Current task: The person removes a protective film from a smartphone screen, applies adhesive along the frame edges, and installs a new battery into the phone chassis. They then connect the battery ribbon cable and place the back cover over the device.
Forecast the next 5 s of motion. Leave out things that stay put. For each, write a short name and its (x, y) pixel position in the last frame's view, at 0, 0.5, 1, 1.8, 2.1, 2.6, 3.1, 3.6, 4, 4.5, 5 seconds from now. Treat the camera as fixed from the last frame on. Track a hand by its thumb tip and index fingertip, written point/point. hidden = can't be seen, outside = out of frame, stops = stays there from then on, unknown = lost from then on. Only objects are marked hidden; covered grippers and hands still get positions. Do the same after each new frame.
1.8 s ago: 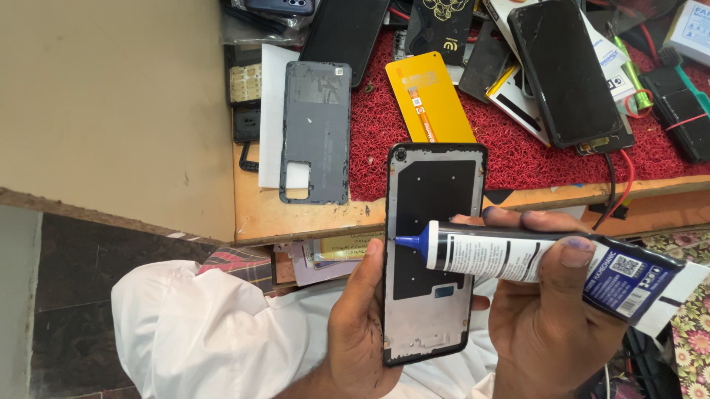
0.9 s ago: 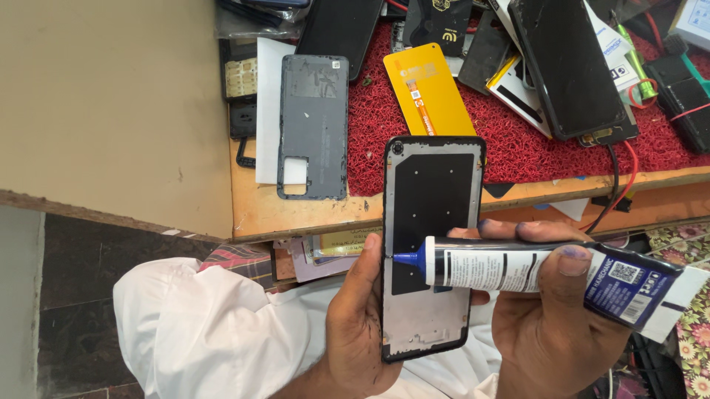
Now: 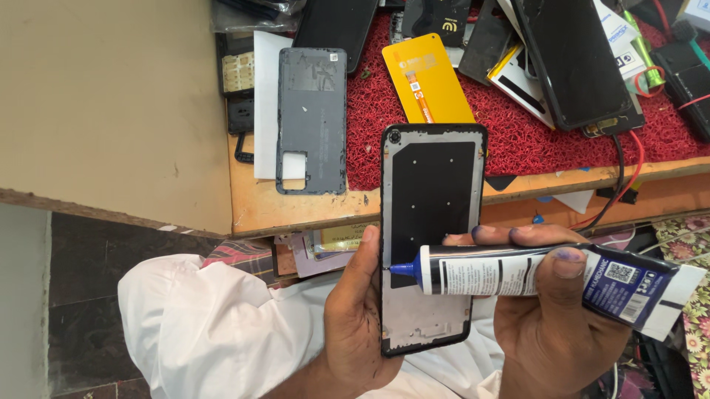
phone chassis: (430, 238) (432, 238) (432, 239) (432, 241) (430, 240) (421, 249) (430, 250) stops
glue tube with blue nozzle: (549, 275) (547, 281) (545, 290) (542, 302) (558, 311) (661, 266) (669, 247) (675, 237) (673, 239) (669, 243) (670, 249)
left hand: (367, 237)/(419, 224) (367, 235)/(422, 226) (367, 236)/(428, 226) (366, 236)/(425, 224) (364, 231)/(449, 221) (359, 230)/(434, 210) (366, 235)/(437, 210) (372, 235)/(446, 213) (372, 238)/(444, 212) (371, 238)/(438, 214) (368, 240)/(442, 217)
right hand: (569, 253)/(522, 243) (568, 258)/(524, 249) (563, 266)/(524, 254) (559, 281)/(517, 270) (584, 286)/(539, 273) (672, 233)/(643, 213) outside/(686, 216) outside/(696, 208) outside outside/(702, 216) outside/(689, 217)

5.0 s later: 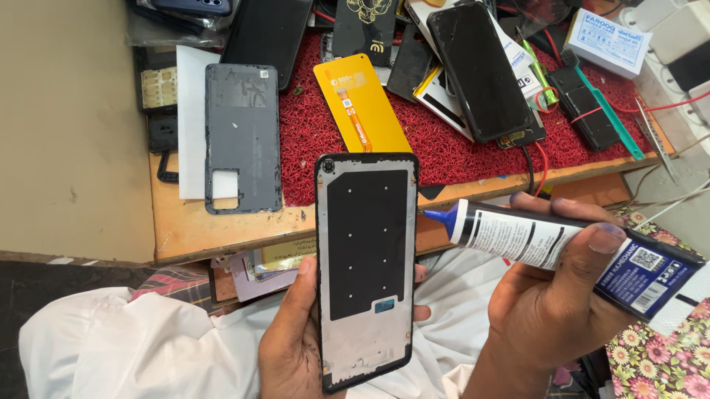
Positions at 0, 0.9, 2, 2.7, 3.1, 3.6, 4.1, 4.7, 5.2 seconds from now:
glue tube with blue nozzle: (562, 249) (562, 262) (557, 282) (557, 298) (558, 302) (561, 309) (562, 319) (560, 334) (557, 334)
right hand: (604, 236)/(575, 221) (603, 246)/(562, 232) (597, 263)/(568, 254) (590, 279)/(557, 275) (596, 284)/(560, 276) (601, 292)/(560, 285) (603, 309)/(552, 296) (604, 320)/(550, 307) (603, 324)/(550, 319)

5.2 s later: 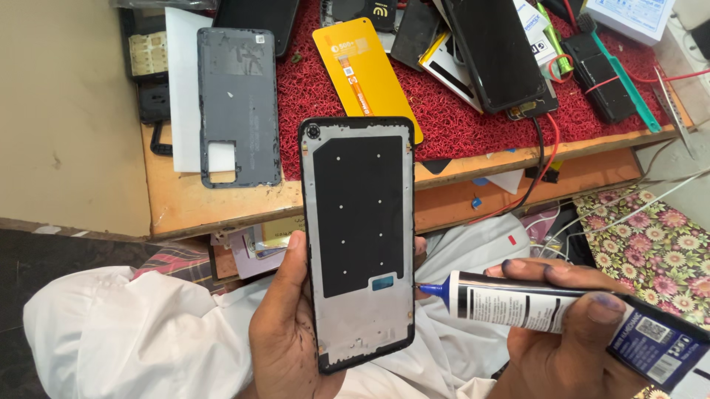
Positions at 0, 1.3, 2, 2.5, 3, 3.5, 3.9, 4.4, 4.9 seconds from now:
phone chassis: (359, 243) (350, 240) (349, 243) (348, 241) (347, 239) (359, 252) (358, 253) (363, 256) (365, 259)
glue tube with blue nozzle: (561, 311) (557, 334) (557, 343) (556, 346) (553, 353) (573, 285) (570, 254) (576, 251) (578, 201)
left hand: (295, 241)/(369, 208) (281, 236)/(367, 205) (283, 242)/(369, 210) (282, 240)/(370, 212) (281, 240)/(369, 211) (292, 234)/(373, 207) (287, 230)/(378, 207) (293, 233)/(379, 210) (294, 237)/(378, 212)
right hand: (611, 301)/(555, 296) (604, 317)/(550, 302) (612, 338)/(553, 318) (606, 337)/(552, 316) (592, 328)/(543, 307) (626, 293)/(578, 264) (620, 250)/(623, 228) (632, 238)/(586, 236) (630, 190)/(592, 182)

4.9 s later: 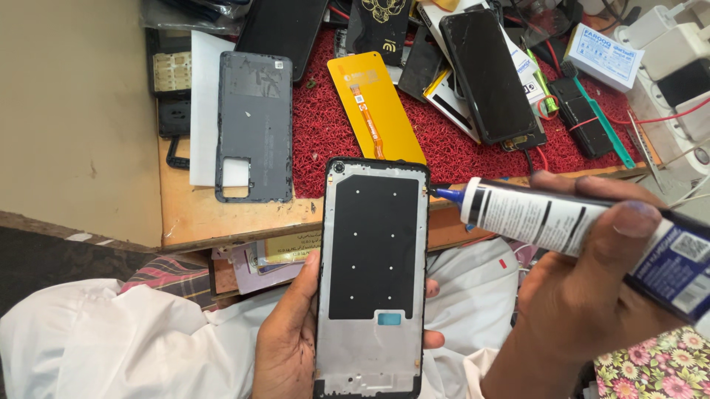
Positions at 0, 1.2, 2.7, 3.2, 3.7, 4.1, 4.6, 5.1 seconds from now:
phone chassis: (374, 277) (380, 277) (272, 263) (282, 248) (278, 236) (281, 228) (283, 223) (286, 210)
glue tube with blue nozzle: hidden hidden (510, 249) (418, 220) stops
replacement screen with yellow back: (376, 111) (376, 111) (376, 111) (376, 111) (368, 109) (366, 100) (373, 107) (357, 85)
left hand: (306, 254)/(386, 232) (312, 255)/(393, 234) (204, 253)/(267, 219) (207, 247)/(280, 214) (206, 231)/(282, 204) (215, 221)/(290, 198) (222, 218)/(298, 194) (233, 220)/(287, 185)
right hand: (621, 220)/(585, 212) (611, 178)/(581, 166) (511, 241)/(507, 232) (459, 207)/(472, 212) (374, 147)/(412, 135) (382, 100)/(391, 113) (399, 91)/(400, 107) (309, 336)/(333, 242)

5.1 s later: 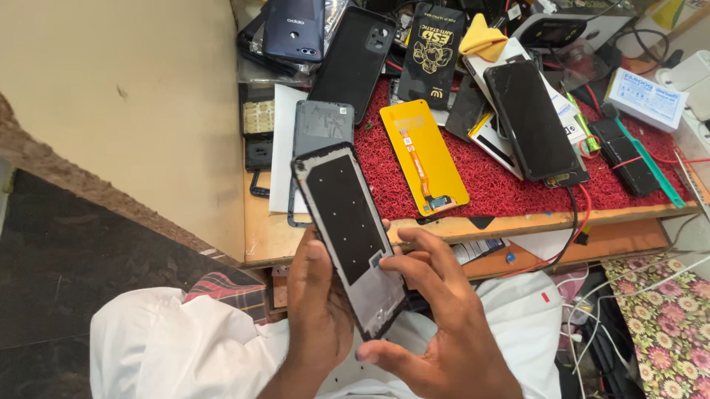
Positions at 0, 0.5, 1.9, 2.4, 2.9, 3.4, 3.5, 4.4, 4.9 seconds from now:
phone chassis: (349, 239) (427, 237) (358, 205) (331, 199) (331, 194) (370, 153) (376, 162) (369, 167) (368, 167)
replacement screen with yellow back: (424, 156) (424, 156) (424, 156) (413, 151) (435, 109) (492, 167) (477, 176) (457, 211) (418, 186)
left hand: (308, 247)/(349, 217) (392, 260)/(390, 227) (327, 229)/(347, 210) (304, 226)/(320, 208) (305, 224)/(322, 200) (349, 193)/(364, 165) (355, 199)/(369, 169) (355, 215)/(369, 178) (376, 230)/(380, 196)
right hand: (367, 354)/(388, 270) (495, 317)/(418, 264) (419, 247)/(450, 195) (415, 181)/(451, 154) (439, 155)/(441, 126) (478, 221)/(512, 193) (456, 231)/(498, 201) (435, 260)/(478, 228) (393, 239)/(441, 210)

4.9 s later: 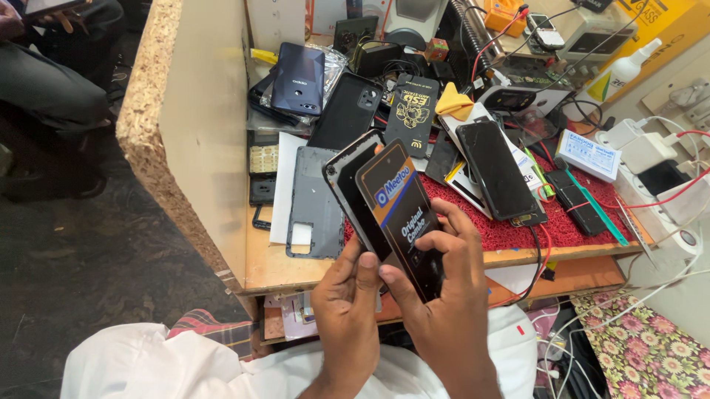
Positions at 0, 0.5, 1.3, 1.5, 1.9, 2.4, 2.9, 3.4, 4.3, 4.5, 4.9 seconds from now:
phone chassis: (361, 205) (387, 218) (397, 220) (399, 225) (404, 246) (404, 262) (374, 247) (376, 253) (420, 249) (451, 244) (448, 244)
replacement screen with yellow back: (405, 219) (397, 211) (404, 215) (406, 220) (411, 242) (406, 258) (377, 245) (380, 250) (421, 248) (452, 242) (447, 238)
left hand: (368, 260)/(370, 231) (382, 268)/(380, 231) (399, 276)/(396, 235) (406, 284)/(390, 236) (379, 255)/(379, 240) (367, 250)/(360, 225) (298, 224)/(315, 213) (328, 243)/(318, 219) (383, 279)/(371, 238) (395, 300)/(393, 277) (378, 288)/(375, 269)
right hand: (383, 267)/(424, 242) (380, 263)/(409, 211) (396, 272)/(414, 219) (400, 284)/(415, 223) (396, 296)/(417, 243) (388, 303)/(411, 258) (455, 311)/(430, 275) (433, 305)/(429, 291) (467, 211)/(461, 201) (528, 211)/(515, 199) (521, 227)/(506, 178)

